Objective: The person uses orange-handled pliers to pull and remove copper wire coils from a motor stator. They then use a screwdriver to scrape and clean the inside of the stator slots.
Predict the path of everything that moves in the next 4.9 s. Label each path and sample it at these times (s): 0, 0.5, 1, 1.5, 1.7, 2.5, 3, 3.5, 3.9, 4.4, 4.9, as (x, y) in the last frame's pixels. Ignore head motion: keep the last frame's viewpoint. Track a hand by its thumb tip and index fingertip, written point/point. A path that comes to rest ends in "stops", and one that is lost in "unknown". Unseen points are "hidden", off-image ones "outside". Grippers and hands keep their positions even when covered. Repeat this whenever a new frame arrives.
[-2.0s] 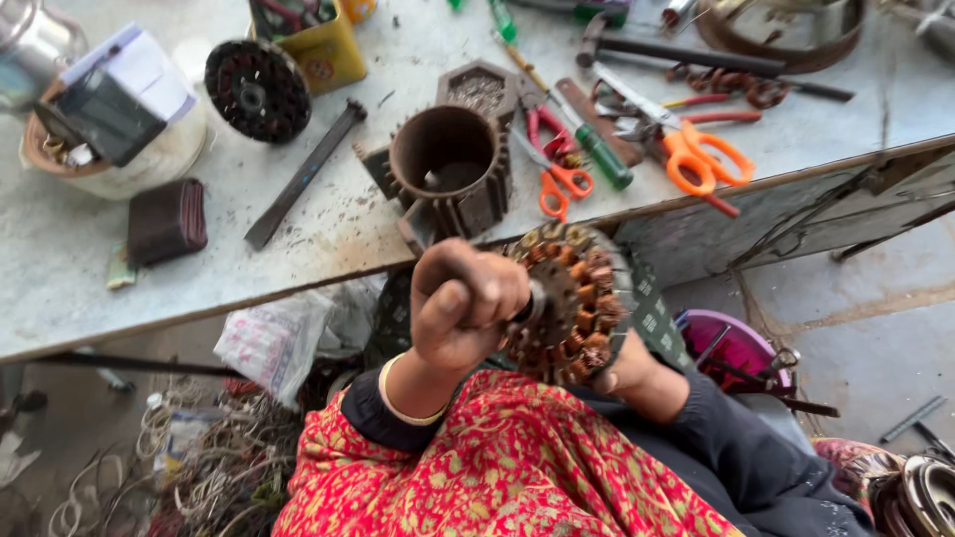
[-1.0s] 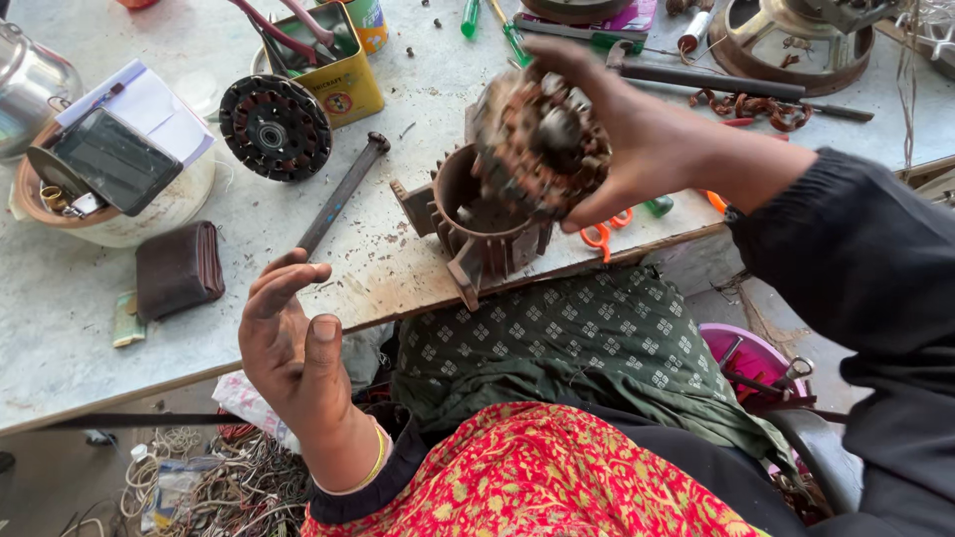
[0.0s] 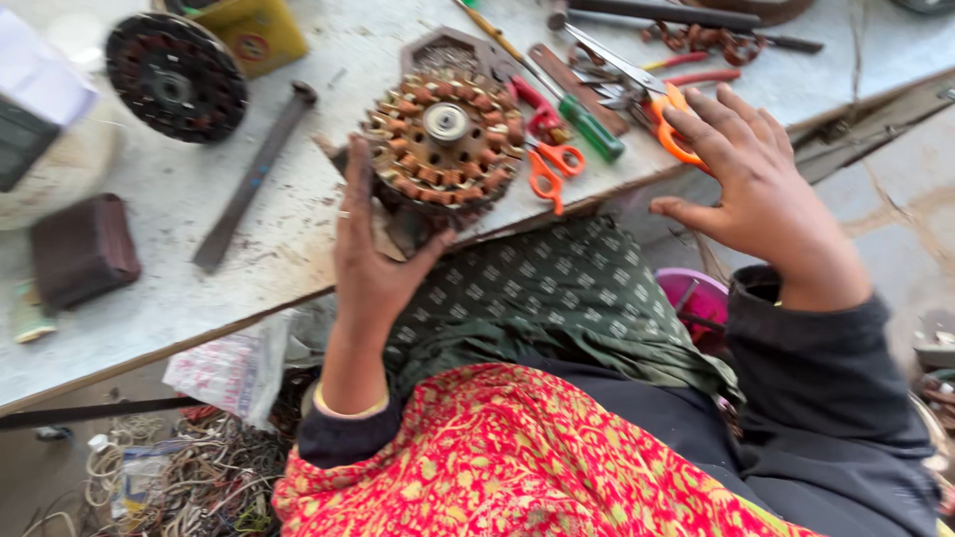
long green-handled screwdriver with yellow-taped shaft: (534, 76) (534, 76) (532, 82) (554, 73) (632, 87) (605, 214) (548, 289) (626, 264) (638, 267) (696, 242) (678, 273)
large orange-handled scissors: (666, 101) (681, 104) (687, 109) stops
left hand: (452, 233)/(356, 146) (441, 249)/(339, 115) (465, 217)/(393, 90) (454, 205)/(375, 79) (459, 209)/(387, 64) (509, 208)/(442, 88) (383, 225)/(412, 208) (466, 119)/(429, 39) (504, 138)/(469, 82) (498, 113)/(464, 72) (493, 94)/(468, 72)
right hand: (655, 210)/(671, 107) (683, 156)/(687, 141) (591, 161)/(588, 132) (617, 141)/(619, 87) (685, 212)/(690, 139) (673, 311)/(676, 270) (644, 365)/(625, 320) (723, 378)/(704, 310) (744, 375)/(721, 315) (852, 332)/(800, 264) (819, 375)/(774, 300)

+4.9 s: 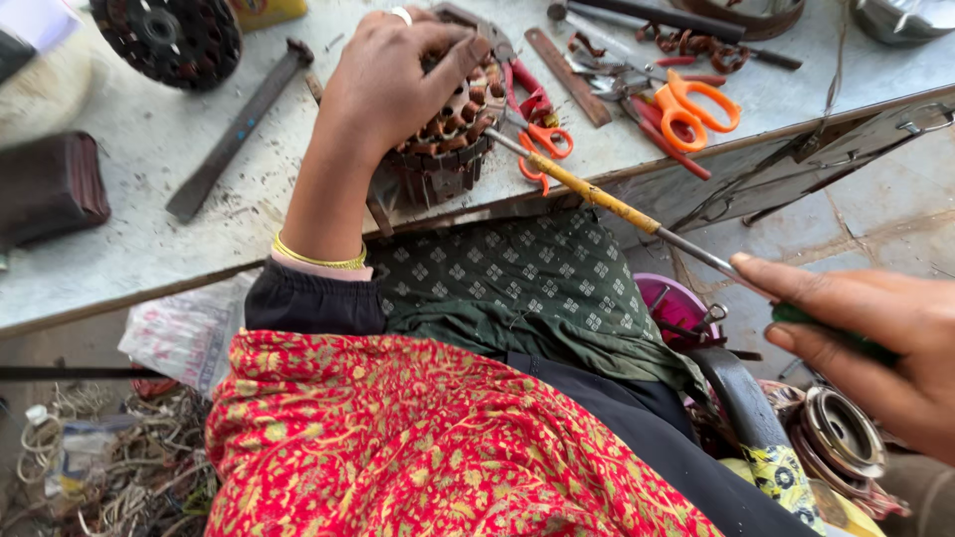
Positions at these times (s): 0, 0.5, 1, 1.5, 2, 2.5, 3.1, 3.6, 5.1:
motor stator with copper coils: (445, 98) (436, 92) (436, 95) (434, 87) (438, 88) (451, 79) (446, 83) (445, 80) (436, 77)
long green-handled screwdriver with yellow-taped shaft: (657, 230) (574, 223) (549, 199) (581, 235) (578, 236) (638, 215) (548, 224) (595, 232) (530, 209)
left hand: (487, 48)/(463, 29) (462, 39)/(452, 22) (459, 50)/(455, 26) (469, 49)/(451, 25) (477, 43)/(441, 29) (474, 18)/(440, 11) (463, 21)/(429, 17) (460, 25)/(427, 18) (450, 22)/(427, 16)
right hand: (781, 331)/(744, 261) (613, 302)/(615, 252) (583, 255)/(587, 222) (641, 319)/(633, 268) (646, 338)/(635, 275) (736, 316)/(718, 244) (573, 301)/(577, 251) (665, 337)/(655, 270) (556, 275)/(561, 229)

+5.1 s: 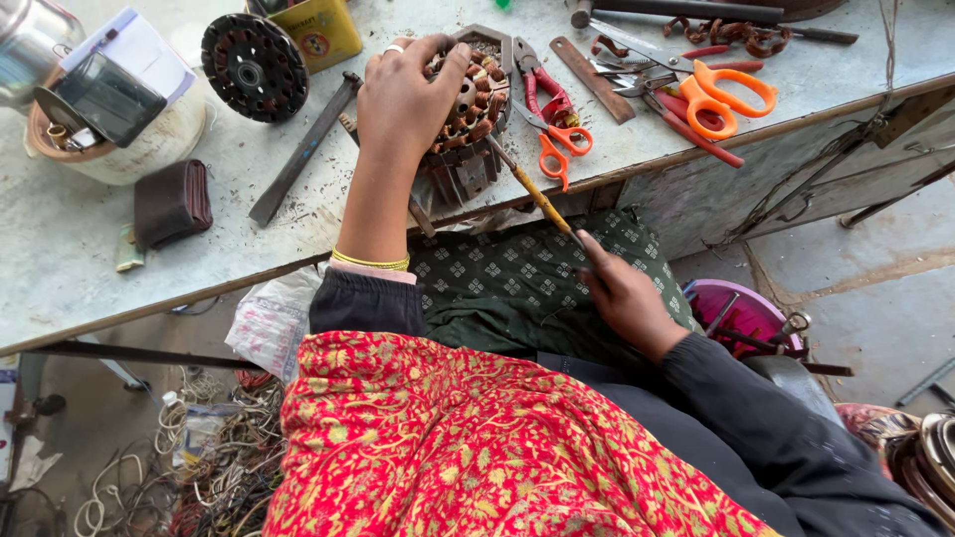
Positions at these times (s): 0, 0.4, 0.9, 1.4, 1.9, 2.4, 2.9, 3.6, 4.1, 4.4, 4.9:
long green-handled screwdriver with yellow-taped shaft: (552, 215) (576, 231) (539, 215) (529, 197) (582, 252) (587, 243) (613, 229) (634, 203) (579, 223) (545, 215) (565, 217)
rusty finned motor housing: (461, 170) (461, 170) (461, 170) (461, 170) (462, 167) (449, 164) (429, 178) stops
left hand: (462, 50)/(447, 48) (470, 47)/(451, 45) (461, 30)/(451, 44) (454, 35)/(449, 52) (493, 36)/(452, 42) (480, 26)/(391, 40) (482, 69)/(460, 27) (487, 63)/(472, 42) (463, 42)/(469, 38) (456, 42)/(465, 50) (461, 41)/(468, 37)
right hand: (581, 278)/(582, 233) (622, 324)/(621, 258) (555, 289)/(559, 251) (535, 259)/(541, 230) (634, 347)/(630, 284) (659, 342)/(638, 256) (703, 330)/(669, 245) (718, 299)/(691, 227) (635, 322)/(627, 261) (569, 293)/(572, 252) (600, 298)/(600, 247)

